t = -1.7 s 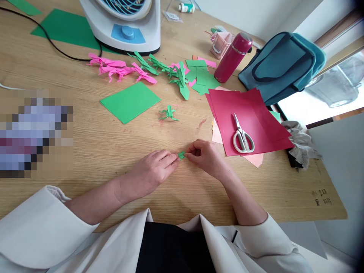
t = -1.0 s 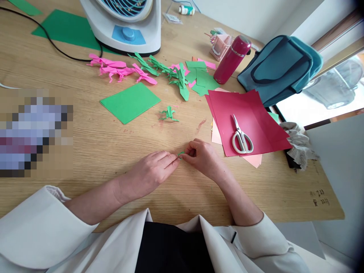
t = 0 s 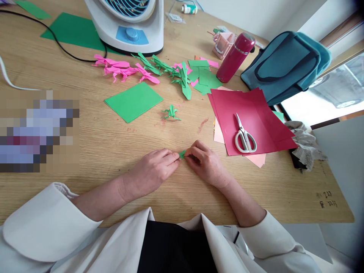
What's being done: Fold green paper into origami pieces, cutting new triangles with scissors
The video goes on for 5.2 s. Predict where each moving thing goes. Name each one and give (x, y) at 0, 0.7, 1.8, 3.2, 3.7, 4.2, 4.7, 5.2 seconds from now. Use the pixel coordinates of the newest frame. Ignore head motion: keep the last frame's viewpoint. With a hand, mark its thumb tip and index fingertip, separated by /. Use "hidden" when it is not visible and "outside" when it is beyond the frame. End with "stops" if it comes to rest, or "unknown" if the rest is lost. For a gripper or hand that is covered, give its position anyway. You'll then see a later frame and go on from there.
left hand: (173, 165)/(179, 163) (173, 165)/(178, 164) (174, 163)/(184, 158) (174, 164)/(186, 158) (173, 163)/(185, 159) (175, 162)/(183, 160) (175, 163)/(181, 161) (175, 162)/(180, 162)
right hand: (187, 156)/(185, 158) (187, 158)/(183, 160) (191, 165)/(182, 164) (191, 167)/(187, 167) (194, 168)/(193, 170) (193, 168)/(190, 168) (190, 165)/(186, 162) (190, 163)/(185, 162)

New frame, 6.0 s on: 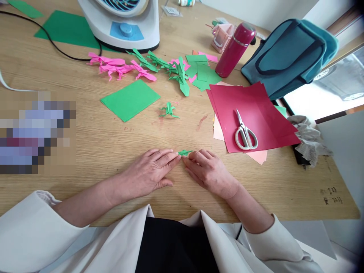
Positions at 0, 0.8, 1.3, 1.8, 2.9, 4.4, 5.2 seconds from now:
small green origami figure: (184, 153) (181, 162) (184, 162) (184, 152) (184, 152) (177, 153) (176, 149)
left hand: (172, 179)/(181, 159) (174, 165)/(179, 168) (180, 160)/(183, 158) (181, 153)/(180, 153) (178, 150)/(178, 151) (176, 149)/(176, 150) (171, 148)/(170, 150)
right hand: (187, 167)/(184, 162) (188, 166)/(184, 161) (192, 164)/(183, 159) (195, 163)/(184, 158) (192, 163)/(183, 161) (178, 168)/(172, 159) (181, 165)/(177, 158)

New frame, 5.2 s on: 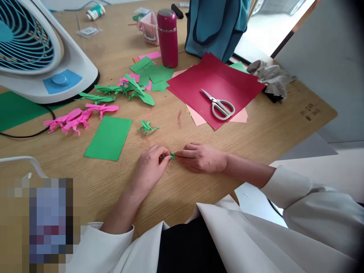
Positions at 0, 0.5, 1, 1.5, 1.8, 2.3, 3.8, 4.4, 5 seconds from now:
left hand: (168, 156)/(168, 159) (169, 156)/(168, 159) (167, 158)/(168, 160) (168, 157)/(167, 160) (169, 158)/(170, 161) (169, 161)/(171, 159) (167, 169)/(173, 162) (167, 169)/(172, 165) unknown

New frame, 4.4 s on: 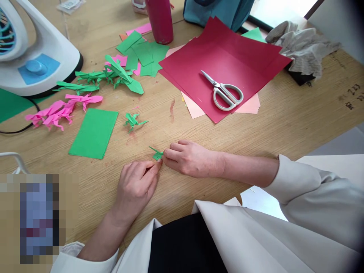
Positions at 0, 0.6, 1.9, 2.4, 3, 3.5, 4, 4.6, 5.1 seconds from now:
small green origami figure: (158, 155) (156, 157) (156, 156) (156, 156) (156, 156) (157, 154) (157, 155) (163, 151) (165, 164)
right hand: (168, 165)/(170, 162) (169, 166)/(170, 163) (168, 165)/(169, 162) (169, 164)/(169, 161) (168, 165)/(168, 162) (169, 164)/(168, 161) (168, 164)/(169, 161) (171, 154)/(166, 154) (154, 161)/(174, 163)

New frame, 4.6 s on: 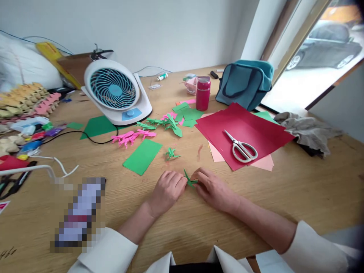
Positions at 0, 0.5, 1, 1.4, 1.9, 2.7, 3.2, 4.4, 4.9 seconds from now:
small green origami figure: (190, 181) (191, 191) (183, 181) (183, 184) (183, 184) (183, 184) (183, 183) (179, 177) (179, 178)
left hand: (185, 183)/(184, 186) (181, 186)/(184, 188) (171, 180)/(178, 179) (174, 181)/(179, 180) (175, 180)/(179, 181) (174, 179)/(177, 181) (174, 177)/(174, 179) (177, 178)/(174, 181) (180, 179)/(178, 180)
right hand: (195, 185)/(191, 184) (186, 186)/(197, 194) (177, 176)/(184, 183) (178, 180)/(187, 185) stops

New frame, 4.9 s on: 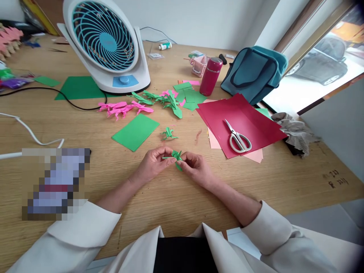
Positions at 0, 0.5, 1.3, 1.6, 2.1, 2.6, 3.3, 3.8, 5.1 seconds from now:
left hand: (178, 159)/(175, 160) (178, 158)/(174, 162) (180, 161)/(176, 161) (178, 159)/(176, 159) (176, 157)/(176, 156) (178, 155)/(175, 156) (178, 156)/(177, 158) (178, 157)/(177, 161) (183, 162)/(180, 168)
right hand: (176, 162)/(181, 168) (176, 162)/(180, 168) (175, 165)/(180, 171) (173, 166)/(179, 173) (175, 163)/(178, 168) (175, 162)/(178, 170) (174, 165)/(181, 174) (184, 154)/(183, 151) (183, 161)/(183, 161)

